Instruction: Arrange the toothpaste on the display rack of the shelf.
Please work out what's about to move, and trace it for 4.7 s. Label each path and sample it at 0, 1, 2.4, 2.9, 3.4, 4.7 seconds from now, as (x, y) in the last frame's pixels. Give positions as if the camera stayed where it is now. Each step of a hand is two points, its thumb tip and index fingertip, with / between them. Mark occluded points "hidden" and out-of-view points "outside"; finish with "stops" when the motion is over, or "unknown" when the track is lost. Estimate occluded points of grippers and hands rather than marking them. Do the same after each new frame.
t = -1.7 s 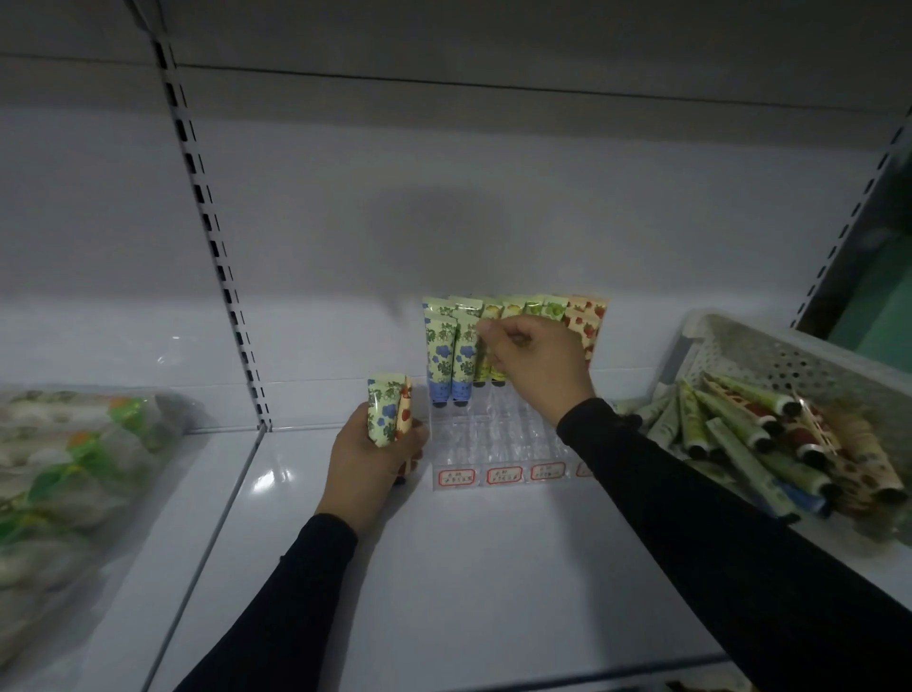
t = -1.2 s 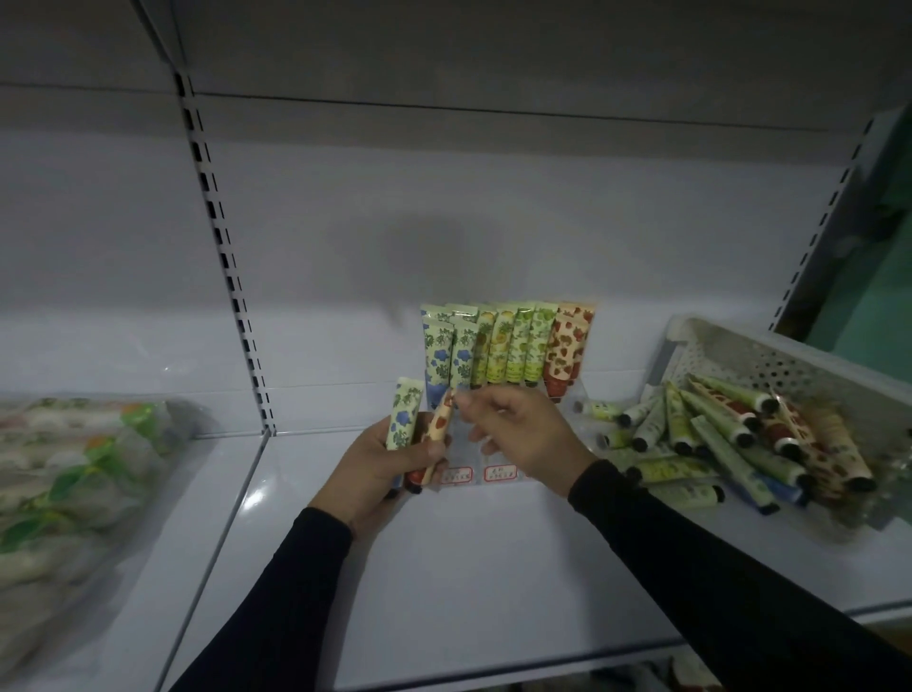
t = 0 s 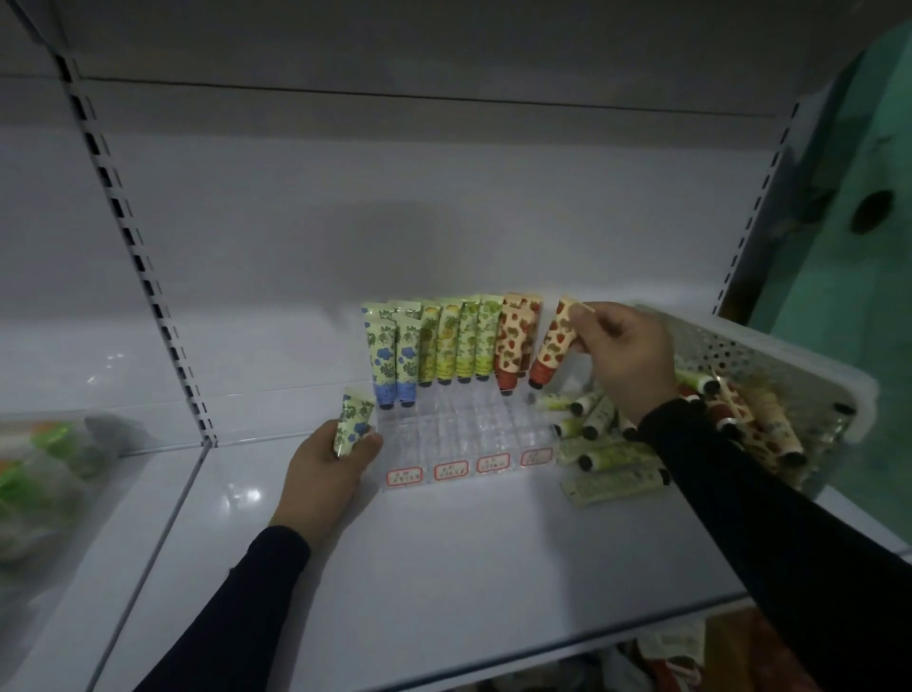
cream tube with red fruit print: (554, 342) (534, 350) (531, 349) (530, 351) (529, 350) (532, 337)
green tube with blueberry print: (352, 427) (354, 426) (354, 426) (355, 426) (352, 427) (471, 411)
left hand: (374, 431)/(370, 444) (375, 433)/(368, 449) (376, 433)/(367, 449) (375, 433)/(370, 447) (375, 434)/(367, 450) (462, 441)/(470, 457)
right hand: (578, 308)/(568, 325) (543, 312)/(538, 321) (528, 304)/(532, 317) (525, 305)/(550, 338) (522, 309)/(542, 341) (488, 377)/(484, 389)

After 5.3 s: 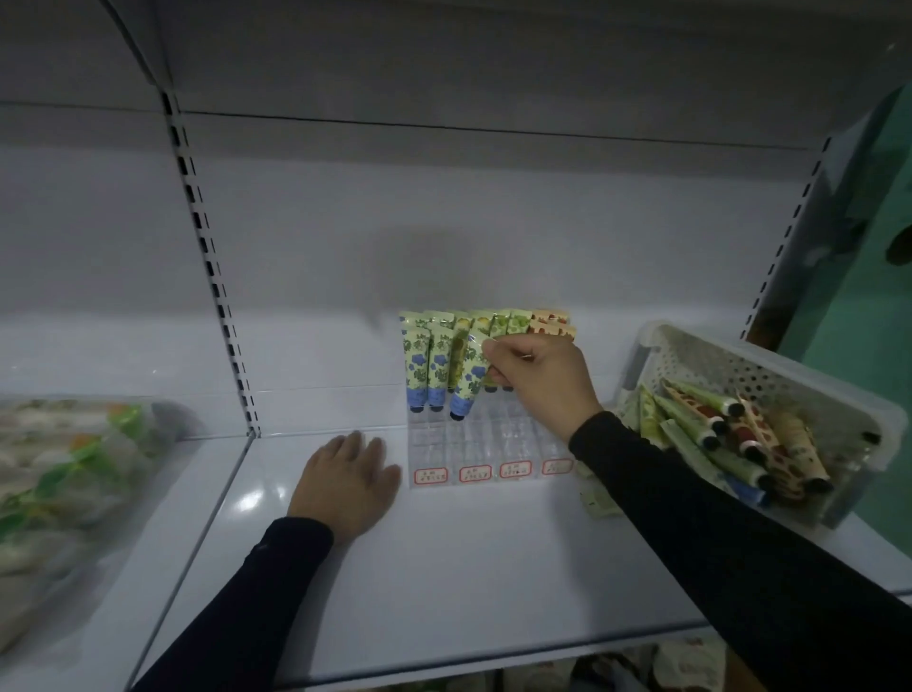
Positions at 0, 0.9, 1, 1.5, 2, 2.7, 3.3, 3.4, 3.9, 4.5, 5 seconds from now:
green tube with blueberry print: (470, 372) (439, 376) (433, 373) (420, 382) stops
left hand: (392, 456)/(378, 470) (396, 468)/(380, 453) (396, 467)/(379, 455) (396, 468)/(376, 460) (396, 468)/(375, 466) (396, 468)/(377, 462) (395, 462)/(372, 471) (387, 450)/(372, 450) (580, 457)/(561, 419) (677, 437)/(644, 418) (685, 460)/(657, 430)
right hand: (491, 340)/(485, 357) (447, 342)/(456, 370) (442, 335)/(451, 362) (429, 351)/(445, 380) (423, 351)/(449, 384) (420, 348)/(447, 382) (460, 357)/(467, 385) (491, 371)/(496, 394) (659, 427)/(672, 403) (718, 438)/(732, 431) (733, 440)/(721, 430)

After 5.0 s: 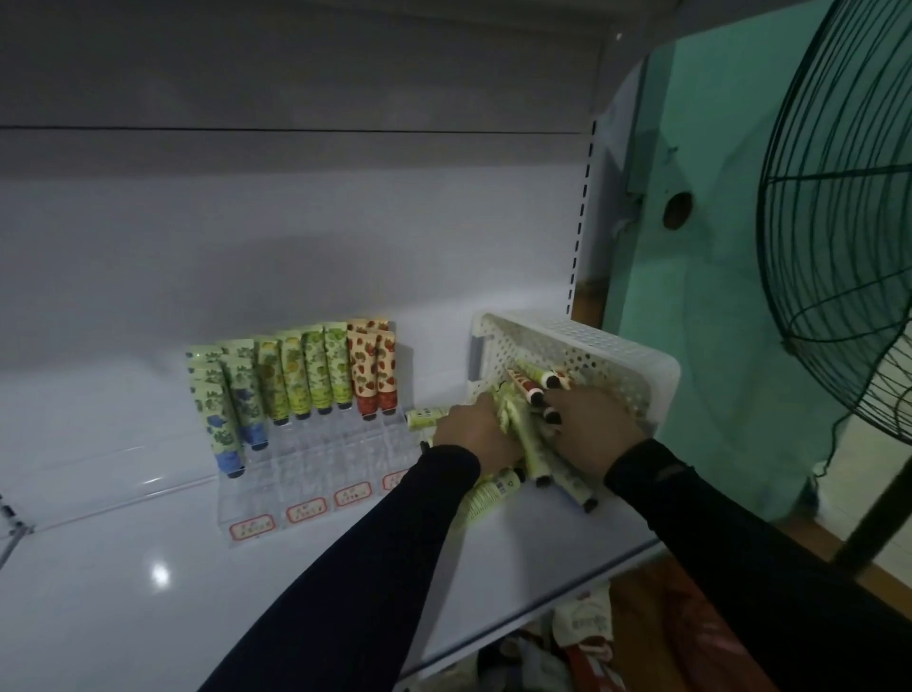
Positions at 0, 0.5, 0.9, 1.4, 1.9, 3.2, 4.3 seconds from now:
cream tube with red fruit print: (526, 387) (526, 392) (489, 412) (367, 447) (333, 460) (377, 391) (370, 394)
yellow-green patterned tube: (503, 404) (498, 387) (423, 388) (331, 454) (300, 467) (164, 495) (167, 494)
green tube with blueberry print: hidden hidden hidden (300, 457) (271, 473) (139, 504) (141, 505)
left hand: (519, 443)/(495, 417) (514, 411)/(494, 396) (442, 431)/(420, 389) (357, 495)/(324, 431) (339, 512)/(304, 459) (190, 515)/(169, 500) (192, 514)/(172, 503)
right hand: (553, 416)/(545, 407) (536, 374)/(554, 399) (503, 353)/(510, 389) (379, 388)/(374, 404) (333, 409)/(342, 421) (388, 353)/(389, 352) (384, 354)/(391, 356)

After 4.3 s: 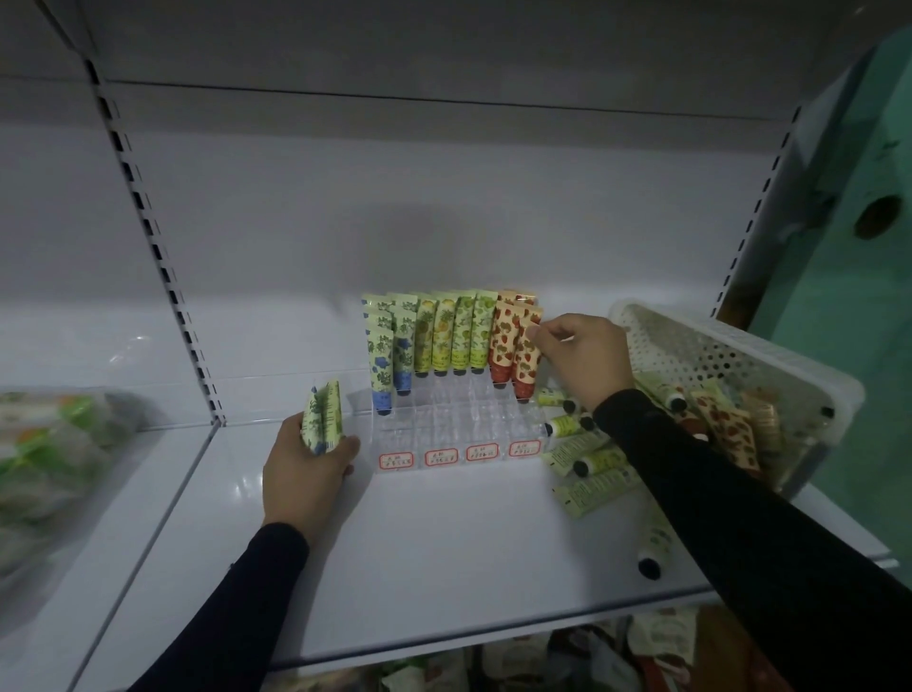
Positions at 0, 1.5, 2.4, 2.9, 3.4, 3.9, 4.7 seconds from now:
yellow-green patterned tube: (333, 417) (333, 416) (317, 418) (471, 448) (466, 444) (446, 347) (407, 343)
green tube with blueberry print: (315, 421) (315, 421) (293, 412) (420, 423) (408, 427) (306, 431) (303, 432)
left hand: (351, 437)/(335, 425) (351, 437)/(335, 425) (342, 428)/(331, 414) (450, 445)/(458, 437) (437, 445)/(442, 441) (316, 427)/(322, 441) (314, 426)/(319, 451)
right hand: (533, 327)/(536, 330) (534, 323)/(538, 329) (548, 327)/(541, 357) (482, 376)/(475, 385) (483, 382)/(475, 387) (480, 314)/(473, 332) (432, 311)/(433, 322)

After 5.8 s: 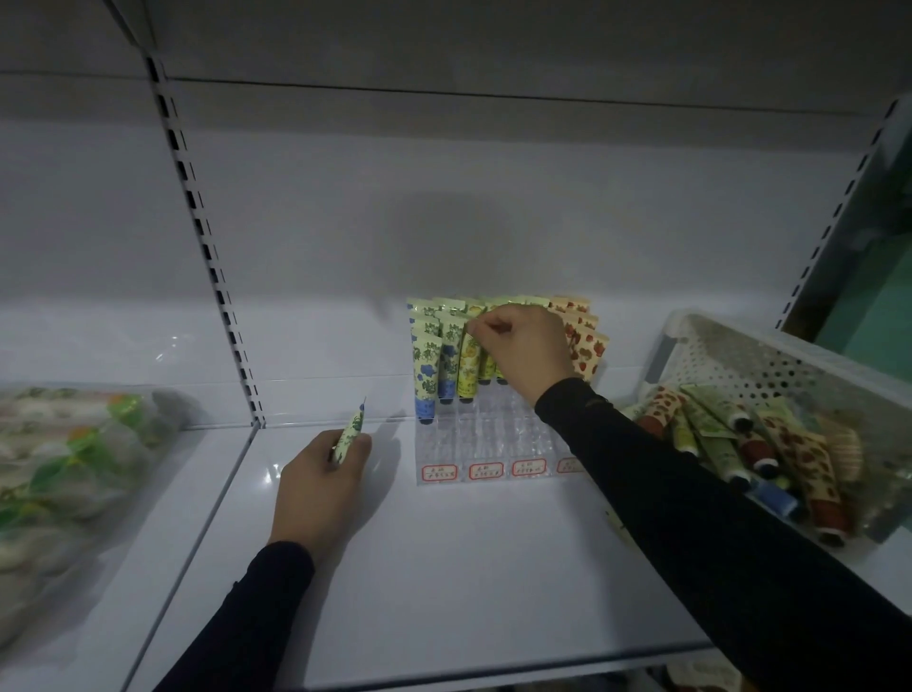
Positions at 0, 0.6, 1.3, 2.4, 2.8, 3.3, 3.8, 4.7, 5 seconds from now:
green tube with blueberry print: (348, 437) (344, 437) (437, 448) (459, 370) (452, 376) stops
left hand: (359, 434)/(360, 460) (358, 435)/(353, 442) (439, 433)/(458, 449) (388, 478)/(367, 455) (388, 479)/(365, 457) (390, 476)/(365, 466) (389, 477)/(364, 469) (390, 470)/(361, 457) (394, 455)/(377, 425)
right hand: (472, 320)/(472, 326) (487, 311)/(486, 336) (469, 401)/(465, 421) (475, 333)/(471, 347) (466, 341)/(464, 353) (460, 341)/(463, 352) (449, 338)/(456, 351) (490, 332)/(490, 362) (589, 388)/(580, 391)

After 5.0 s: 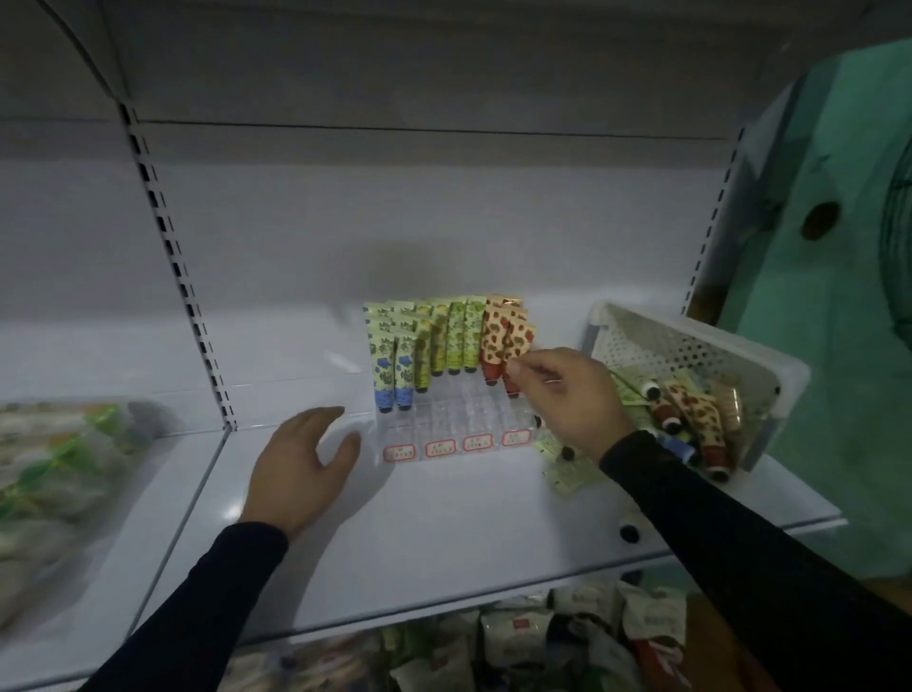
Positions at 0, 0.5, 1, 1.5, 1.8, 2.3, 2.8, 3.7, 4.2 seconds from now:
pale green tube with blue end: (627, 522) (627, 522) (656, 466) (653, 460) (652, 441) (563, 427) (465, 390) (382, 384) (379, 385)
bunch of yellow-green tubes: hidden (608, 463) (609, 474) (588, 478) (559, 484) (482, 428) (316, 428) stops
left hand: (356, 435)/(341, 414) (621, 503)/(592, 477) (611, 502)/(598, 461) (591, 507)/(577, 463) (556, 523)/(549, 468) (510, 456)/(494, 419) (337, 414)/(315, 406) (338, 423)/(322, 416) (339, 422)/(321, 415)
right hand: (515, 365)/(510, 369) (646, 433)/(655, 464) (652, 478)/(651, 482) (636, 479)/(634, 443) (633, 444)/(643, 442) (555, 408)/(579, 434) (466, 351)/(491, 385) (392, 355)/(403, 376) (389, 356)/(395, 381)

